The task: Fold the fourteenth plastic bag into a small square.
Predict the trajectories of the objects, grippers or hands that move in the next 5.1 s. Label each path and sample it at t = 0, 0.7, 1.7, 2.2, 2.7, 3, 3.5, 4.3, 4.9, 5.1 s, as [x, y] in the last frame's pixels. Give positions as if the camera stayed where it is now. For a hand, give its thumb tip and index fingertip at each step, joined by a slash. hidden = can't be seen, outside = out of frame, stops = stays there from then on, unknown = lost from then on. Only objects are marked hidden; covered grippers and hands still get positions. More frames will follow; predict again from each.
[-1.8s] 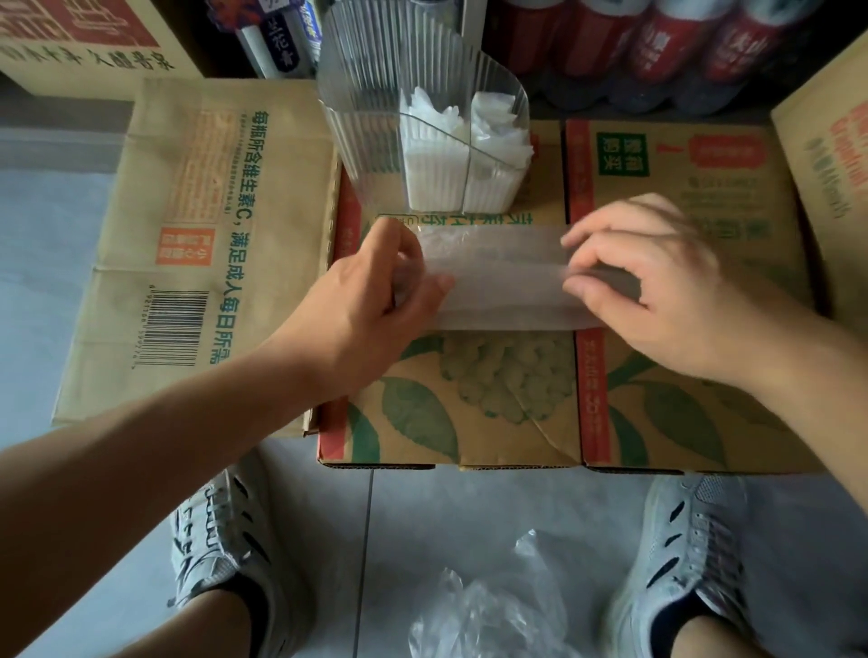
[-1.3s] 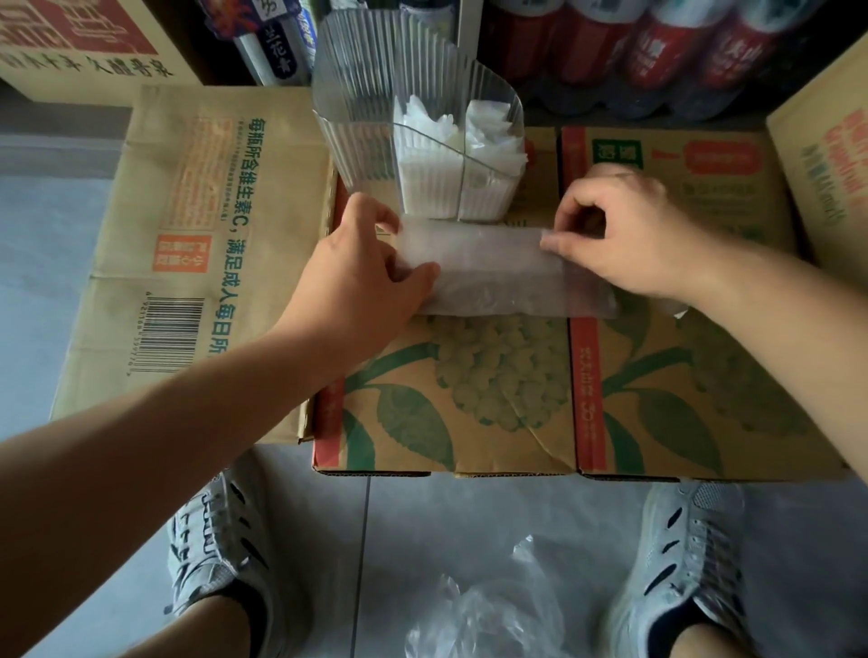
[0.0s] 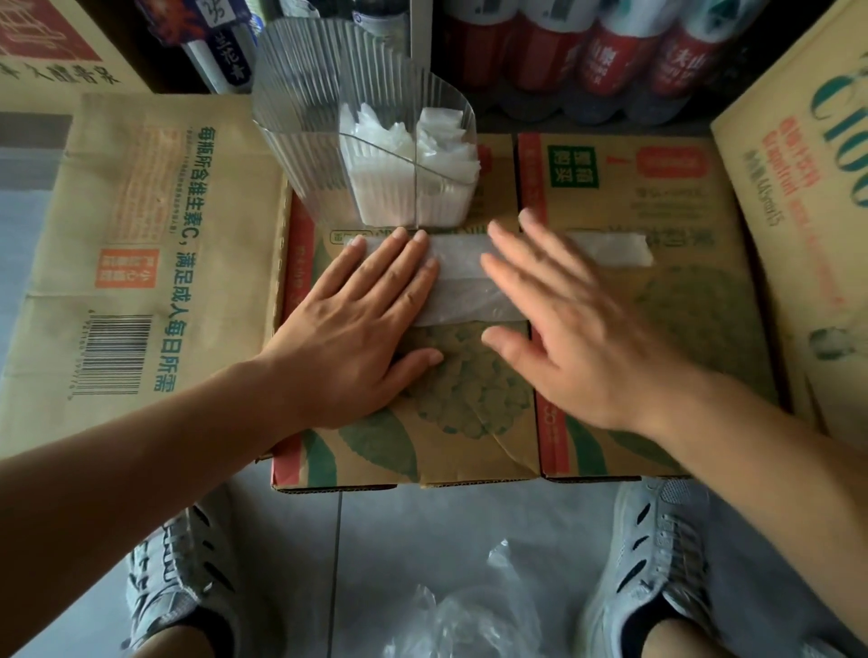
translucent white plastic bag: [468, 278] [475, 274] [462, 270] [461, 264] [449, 257] [457, 254] [449, 258] [466, 255] [478, 257] [470, 257]
left hand: [437, 344]/[428, 250] [438, 355]/[442, 263] [421, 337]/[418, 277] [394, 275]/[390, 275] [361, 244]/[349, 224] [390, 293]/[402, 244] [381, 334]/[364, 255] [376, 343]/[365, 258] [376, 346]/[363, 263] [380, 318]/[366, 246]
right hand: [489, 322]/[487, 254] [491, 387]/[497, 299] [503, 308]/[510, 305] [502, 302]/[507, 276] [500, 235]/[514, 245] [499, 234]/[514, 242] [503, 238]/[518, 245] [423, 330]/[423, 249] [539, 294]/[557, 229] [492, 317]/[506, 250]

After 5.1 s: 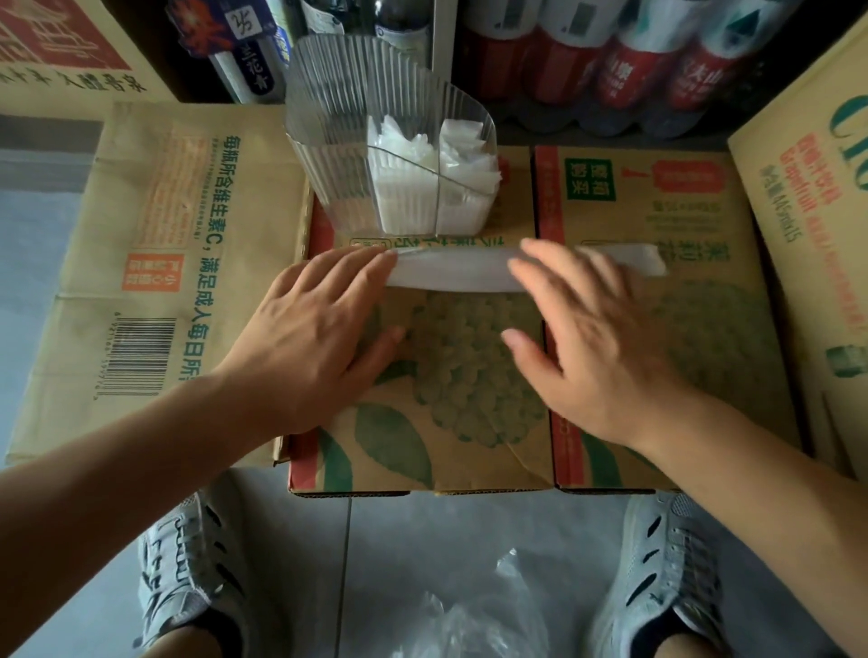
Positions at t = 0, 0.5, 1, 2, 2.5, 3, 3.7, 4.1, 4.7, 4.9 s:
translucent white plastic bag: [488, 267] [483, 291] [496, 291] [522, 308] [532, 308] [529, 278] [510, 281] [506, 285] [503, 296] [502, 285]
left hand: [399, 326]/[386, 255] [419, 306]/[403, 276] [439, 333]/[408, 331] [439, 370]/[498, 313] [507, 387]/[504, 319] [504, 330]/[493, 298] [496, 330]/[496, 304] [492, 326]/[491, 302] [458, 356]/[480, 320] [490, 401]/[515, 323]
right hand: [509, 327]/[523, 262] [494, 351]/[490, 306] [500, 365]/[487, 328] [530, 346]/[523, 345] [557, 296]/[551, 301] [561, 231]/[557, 238] [525, 221]/[524, 227] [504, 221]/[511, 205] [528, 237]/[530, 241] [520, 236]/[526, 242]

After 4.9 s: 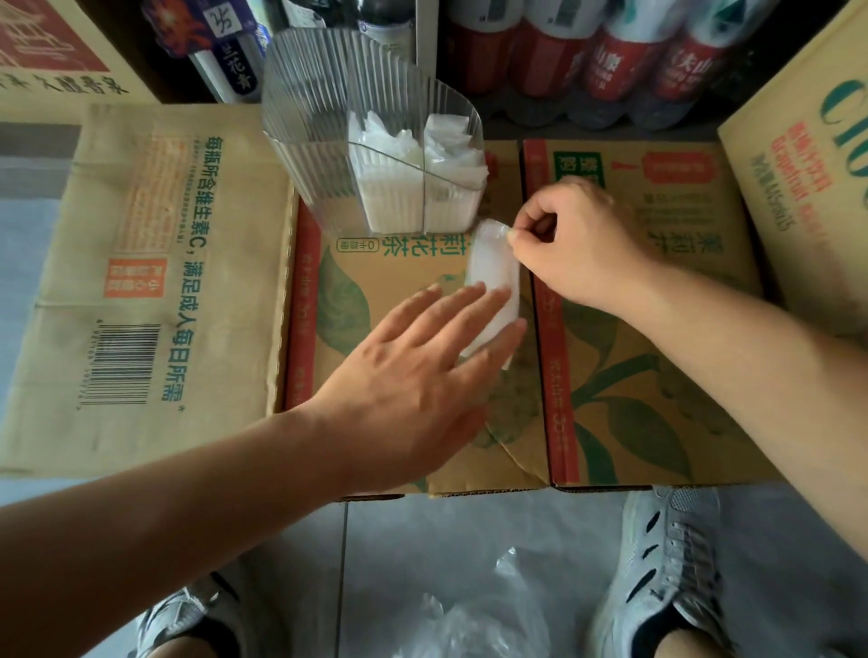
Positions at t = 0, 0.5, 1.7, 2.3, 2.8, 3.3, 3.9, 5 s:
translucent white plastic bag: [492, 282] [488, 284] [488, 281] [495, 304] [498, 315] [496, 307] [500, 309] [469, 312]
left hand: [482, 401]/[506, 321] [478, 425]/[491, 333] [471, 372]/[470, 347] [477, 327]/[470, 320] [481, 327]/[460, 301] [482, 323]/[468, 304] [480, 320]/[471, 315] [461, 324]/[454, 309]
right hand: [510, 232]/[516, 238] [522, 226]/[532, 221] [494, 355]/[509, 353] [513, 341]/[510, 336] [518, 308]/[523, 325] [517, 297]/[523, 298] [495, 286]/[516, 288] [494, 308]/[504, 283]

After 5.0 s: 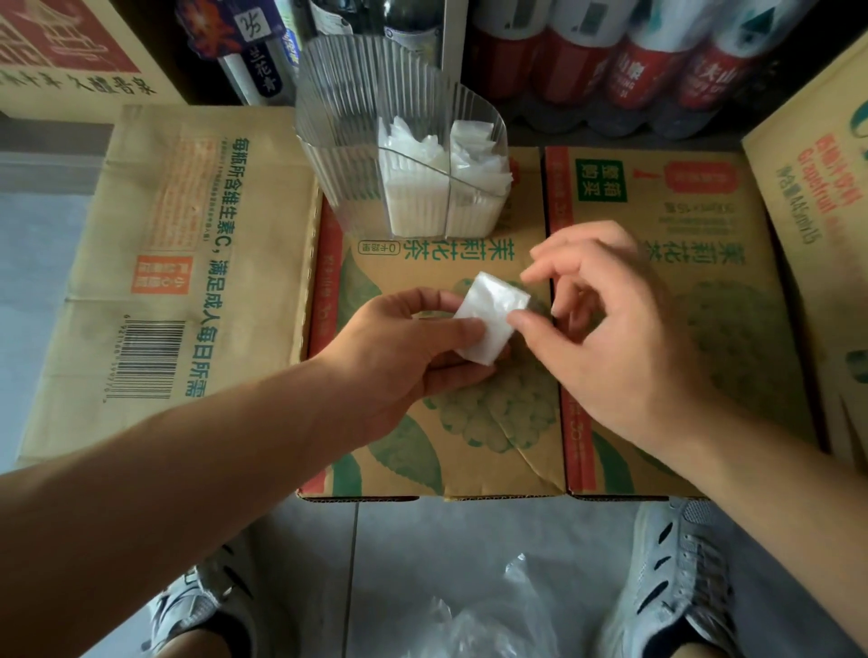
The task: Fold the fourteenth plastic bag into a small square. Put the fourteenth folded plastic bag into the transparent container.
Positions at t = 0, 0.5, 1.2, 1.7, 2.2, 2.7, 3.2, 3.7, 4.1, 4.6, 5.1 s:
translucent white plastic bag: [490, 317] [485, 298] [455, 294] [439, 53] [416, 99] [423, 99] [409, 117] [411, 122] [412, 120] [409, 130] [409, 141]
left hand: [481, 329]/[475, 313] [460, 288]/[473, 274] [441, 294]/[432, 308] [360, 221]/[300, 201] [394, 218]/[344, 104] [395, 212]/[343, 103] [386, 207]/[343, 98] [386, 213]/[343, 105] [389, 207]/[343, 99] [385, 214]/[339, 111] [379, 216]/[335, 114]
right hand: [516, 314]/[527, 290] [499, 319]/[498, 304] [489, 320]/[462, 318] [481, 100]/[463, 64] [422, 158]/[435, 116] [417, 135]/[439, 120] [376, 165]/[430, 157] [413, 160]/[438, 139] [399, 175]/[428, 143] [405, 171]/[424, 122] [403, 164]/[434, 149]

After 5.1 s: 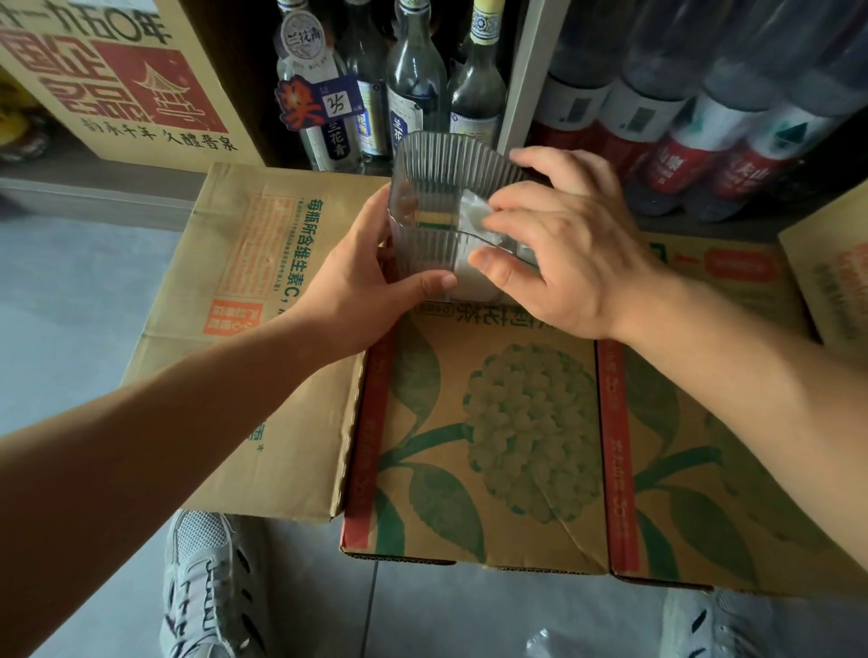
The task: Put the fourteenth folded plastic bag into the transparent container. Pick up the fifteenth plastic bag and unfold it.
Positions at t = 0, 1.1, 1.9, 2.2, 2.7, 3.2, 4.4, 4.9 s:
translucent plastic bag with handles: [542, 644] outside [577, 485] [542, 415] [538, 392] [550, 385] [540, 397] [559, 373]
left hand: [440, 282]/[413, 192] outside [679, 555]/[571, 314] [655, 336]/[596, 300] [489, 304]/[500, 308] [486, 297]/[491, 298] [467, 298]/[529, 315] [412, 285]/[425, 300]
right hand: [476, 243]/[496, 226] outside [669, 457]/[679, 456] [616, 364]/[611, 363] [604, 358]/[601, 349] [611, 334]/[594, 317] [537, 373]/[555, 362] [680, 327]/[685, 317]

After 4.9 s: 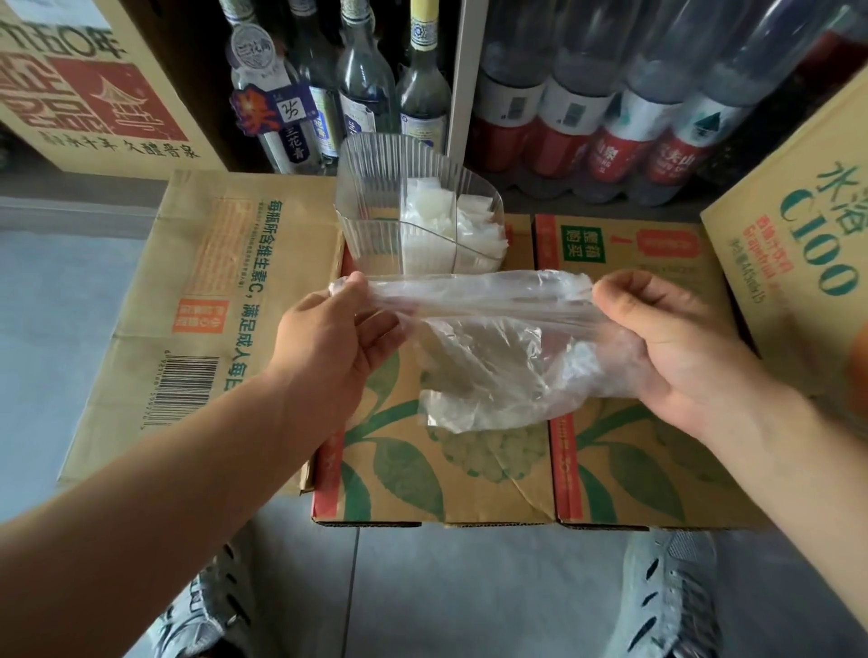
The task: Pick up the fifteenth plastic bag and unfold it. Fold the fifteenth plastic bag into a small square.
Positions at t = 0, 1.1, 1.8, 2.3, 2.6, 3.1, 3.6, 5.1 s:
translucent plastic bag with handles: [502, 346] [485, 370] [474, 427] [441, 398] [450, 393] [482, 377] [493, 375] [486, 373]
left hand: [367, 275]/[381, 288] [416, 284]/[414, 292] [440, 304]/[439, 316] [367, 267]/[375, 288] [345, 264]/[354, 287] [380, 273]/[357, 280] [429, 453]/[405, 454] [397, 438]/[392, 439]
right hand: [597, 296]/[601, 287] [591, 269]/[599, 273] [514, 349]/[510, 323] [559, 404]/[552, 386] [604, 332]/[602, 358] [603, 294]/[623, 277] [634, 484]/[617, 421] [615, 396]/[600, 366]

